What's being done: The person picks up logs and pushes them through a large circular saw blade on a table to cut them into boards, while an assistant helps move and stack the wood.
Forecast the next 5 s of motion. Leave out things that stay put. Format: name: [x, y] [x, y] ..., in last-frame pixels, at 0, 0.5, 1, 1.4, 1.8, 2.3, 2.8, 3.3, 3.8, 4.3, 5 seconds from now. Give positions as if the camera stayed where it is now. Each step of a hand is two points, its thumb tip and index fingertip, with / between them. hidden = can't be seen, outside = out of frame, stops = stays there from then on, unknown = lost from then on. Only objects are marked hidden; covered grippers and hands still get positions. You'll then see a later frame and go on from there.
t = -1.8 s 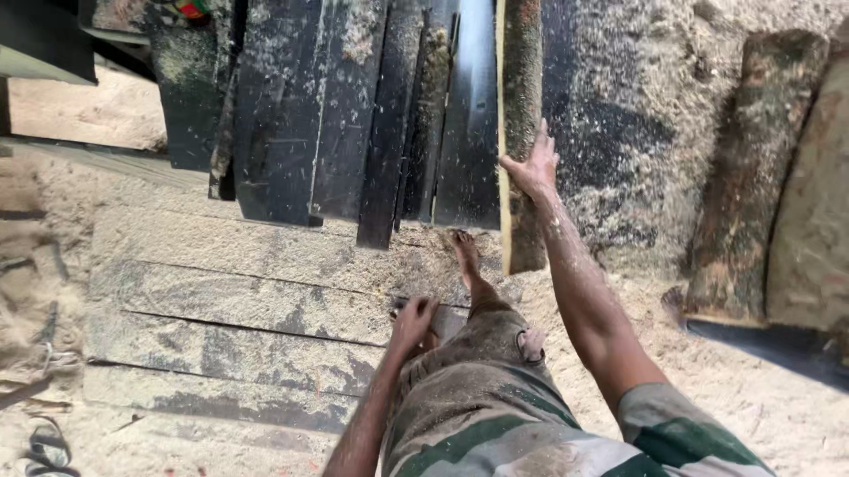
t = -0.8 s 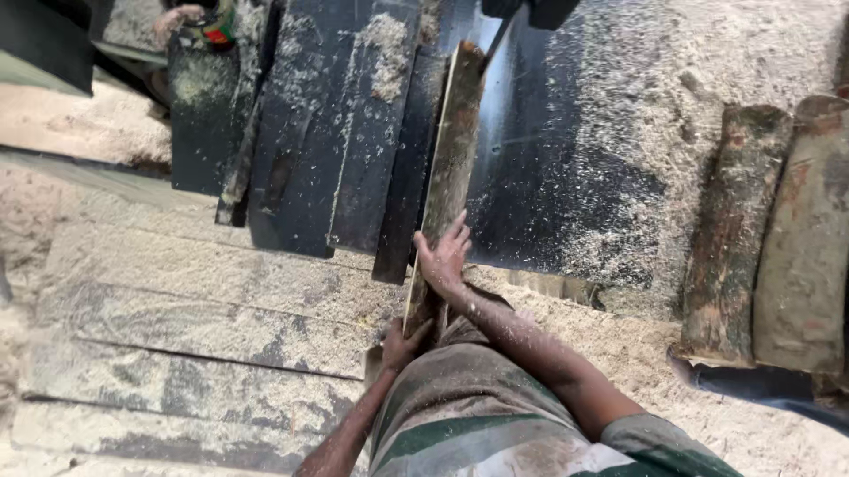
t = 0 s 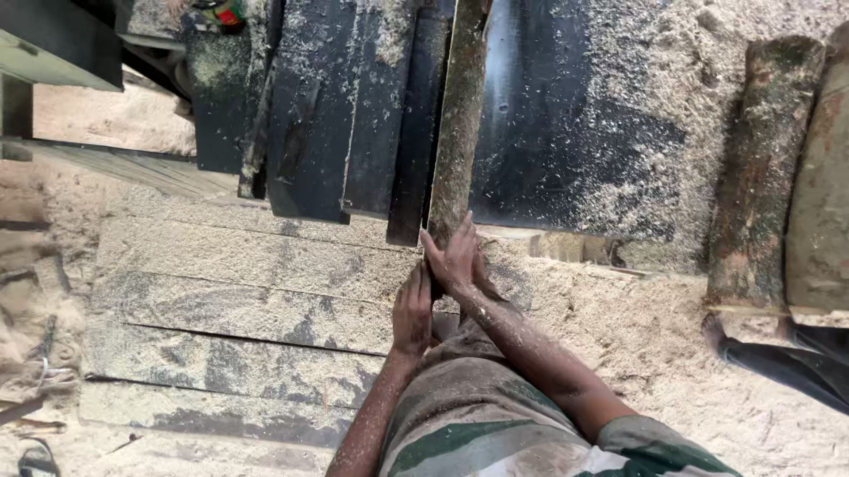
long bark-edged wood slab: [458, 133] [467, 88] [471, 11] outside [496, 4] [496, 4] [496, 4] [496, 4] [496, 4] [496, 4] hidden
thin dark push stick: hidden hidden hidden hidden [415, 140] [449, 143] [344, 240] [342, 68] stops
dark rough-barked log: hidden hidden hidden hidden hidden hidden outside outside outside outside [622, 86]
left hand: [435, 292]/[425, 267] [443, 241]/[435, 215] [456, 133]/[444, 108] [430, 83]/[409, 48] [417, 187]/[422, 190] [433, 254]/[436, 248] [362, 335]/[358, 330] [439, 385]/[443, 383] [541, 318]/[536, 320] [763, 200]/[737, 199] [630, 190]/[558, 168]
right hand: [424, 237]/[477, 217] [438, 179]/[487, 163] [476, 104]/[493, 98] [516, 164]/[520, 149] [509, 175]/[513, 162] [454, 197]/[459, 192] [433, 257]/[431, 238] [781, 340]/[781, 332] outside [805, 232]/outside [628, 220]/[652, 195]

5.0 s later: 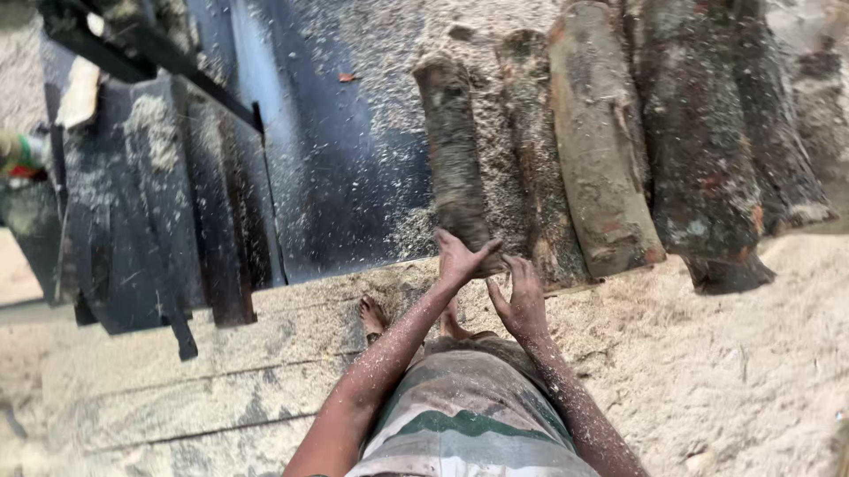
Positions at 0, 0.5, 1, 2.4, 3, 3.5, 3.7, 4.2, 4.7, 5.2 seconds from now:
dark rough-barked log: [455, 159] [430, 154] [427, 188] [318, 164] [314, 76] [293, 61] [285, 64] [284, 43] [305, 24] [274, 20]
left hand: [499, 242]/[436, 225] [463, 247]/[434, 251] [427, 282]/[414, 279] [369, 280]/[359, 276] [362, 176]/[334, 174] [319, 136]/[335, 168] [319, 143]/[345, 161] [309, 96]/[322, 105] [294, 128]/[316, 145] [250, 226]/[260, 223]
right hand: [490, 282]/[507, 253] [457, 239]/[478, 224] [402, 261]/[438, 249] [337, 263]/[388, 225] [326, 149]/[362, 126] [343, 135]/[352, 145] [341, 143]/[349, 144] [329, 99]/[337, 114] [327, 52]/[336, 61] [293, 10]/[307, 13]

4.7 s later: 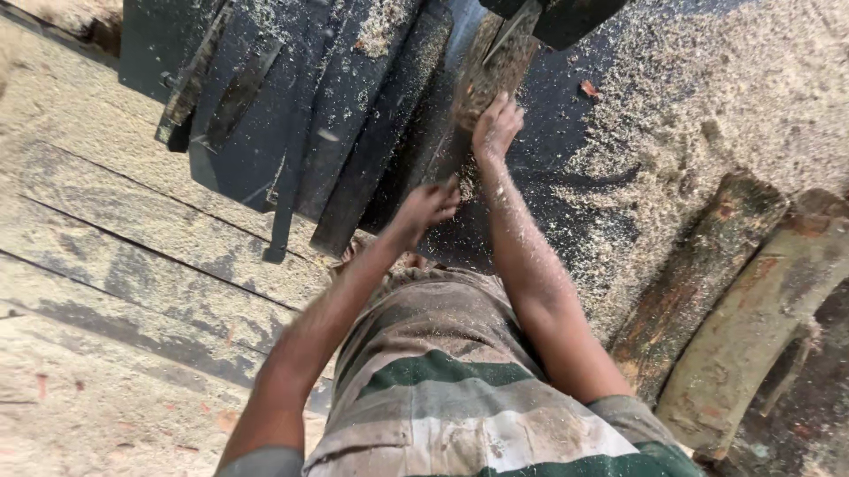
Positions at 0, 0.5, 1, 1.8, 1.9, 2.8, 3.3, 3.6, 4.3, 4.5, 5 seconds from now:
dark rough-barked log: [501, 60] [467, 33] [495, 112] [550, 264] [545, 272] [505, 219] [513, 159] [522, 141] [527, 137] [528, 127] [503, 135]
left hand: [449, 180]/[449, 191] [362, 265]/[365, 255] [338, 350]/[340, 338] [517, 367]/[478, 312] [486, 368]/[472, 325] [452, 332]/[442, 281] [460, 261]/[453, 201] [462, 235]/[458, 189] [463, 201]/[464, 167] [459, 243]/[440, 206] [349, 403]/[334, 384]
right hand: [504, 96]/[501, 101] [496, 35]/[501, 38] [394, 319]/[388, 298] [501, 312]/[535, 287] [481, 328]/[528, 311] [468, 275]/[509, 256] [482, 192]/[522, 178] [502, 191]/[521, 176] [529, 168]/[545, 154] [546, 135]/[559, 123] [543, 211]/[592, 201]

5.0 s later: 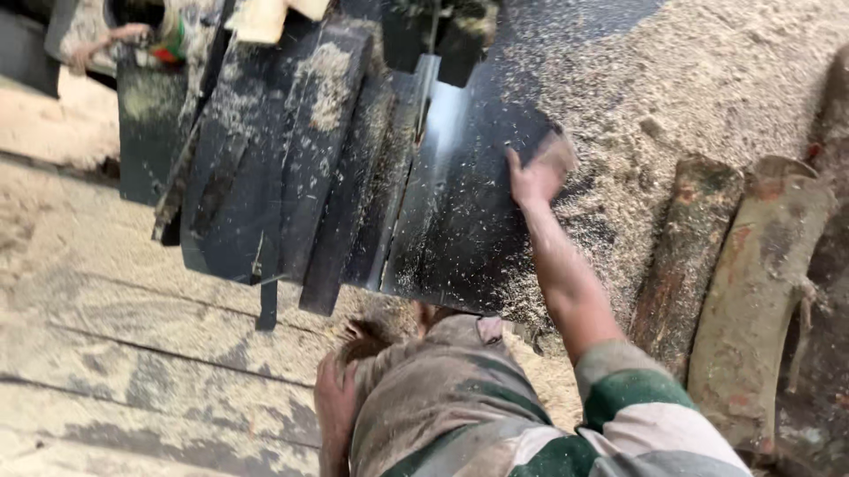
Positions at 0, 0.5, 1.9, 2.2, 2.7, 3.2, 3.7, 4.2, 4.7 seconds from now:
dark rough-barked log: [455, 81] [435, 92] [366, 201] [365, 198] [348, 152] [348, 152] [348, 152] hidden hidden
pale smooth log with a twig: [753, 298] [753, 298] [753, 298] [753, 298] [753, 298] [753, 298] [795, 335] [827, 294] [622, 249]
left hand: [356, 366]/[340, 353] [336, 387]/[325, 362] [335, 294]/[343, 269] [332, 266]/[340, 242] [328, 235]/[321, 221] [388, 410]/[374, 388] [432, 377]/[425, 362] [557, 350]/[550, 329] [563, 303]/[507, 280]
right hand: [513, 154]/[556, 137] [487, 218]/[519, 207] [344, 227]/[394, 202] [430, 320]/[443, 291] [465, 328]/[472, 307] [622, 370]/[611, 362] [754, 391]/[730, 377] [665, 347]/[745, 372] [566, 323]/[592, 300]

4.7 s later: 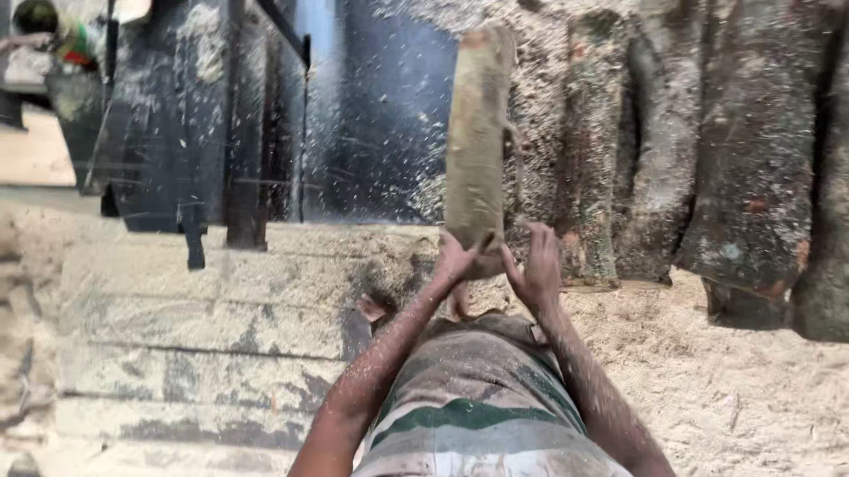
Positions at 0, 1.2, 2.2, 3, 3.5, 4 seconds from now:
pale smooth log with a twig: [478, 148] [413, 162] [338, 97] [341, 10] outside outside
left hand: [494, 235]/[445, 225] [411, 273]/[405, 252] [380, 227]/[359, 202] [386, 117]/[346, 108] [384, 70]/[357, 83] [386, 60]/[363, 83]
right hand: [496, 252]/[518, 225] [408, 255]/[439, 233] [361, 193]/[403, 164] [353, 72]/[392, 49] [389, 46]/[404, 58] [386, 29]/[400, 44]

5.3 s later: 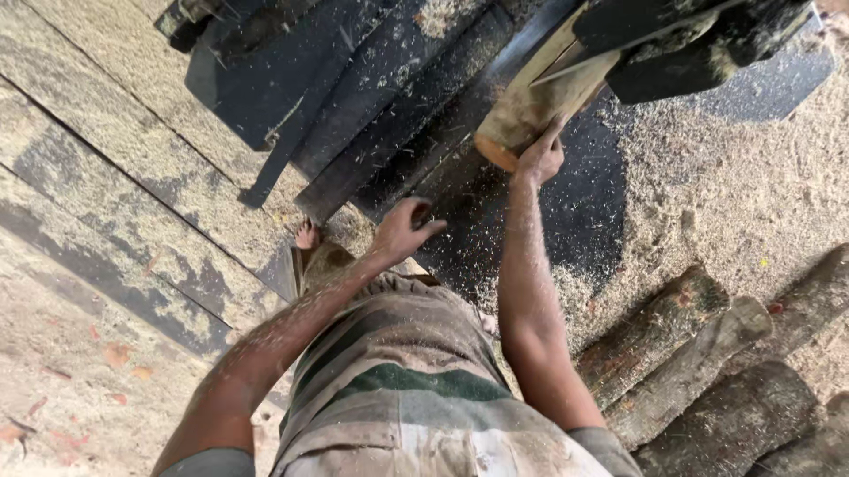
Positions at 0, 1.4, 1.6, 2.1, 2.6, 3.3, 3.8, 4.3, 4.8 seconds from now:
pale smooth log with a twig: [550, 86] [638, 2] [638, 2] [600, 170] [557, 209] [526, 158] [550, 93] [579, 36] [638, 17]
left hand: [440, 228]/[421, 207] outside outside [421, 256]/[425, 251] [447, 247]/[445, 255] [433, 272]/[418, 205] [450, 224]/[430, 163] [496, 150]/[473, 91] [483, 134]/[506, 95]
right hand: [559, 119]/[544, 128] [313, 233]/[308, 136] [380, 188]/[354, 120] [549, 197]/[591, 195] [448, 271]/[515, 255] [457, 219]/[487, 219] [478, 168]/[510, 174] [523, 95]/[548, 108] [541, 122]/[559, 124]

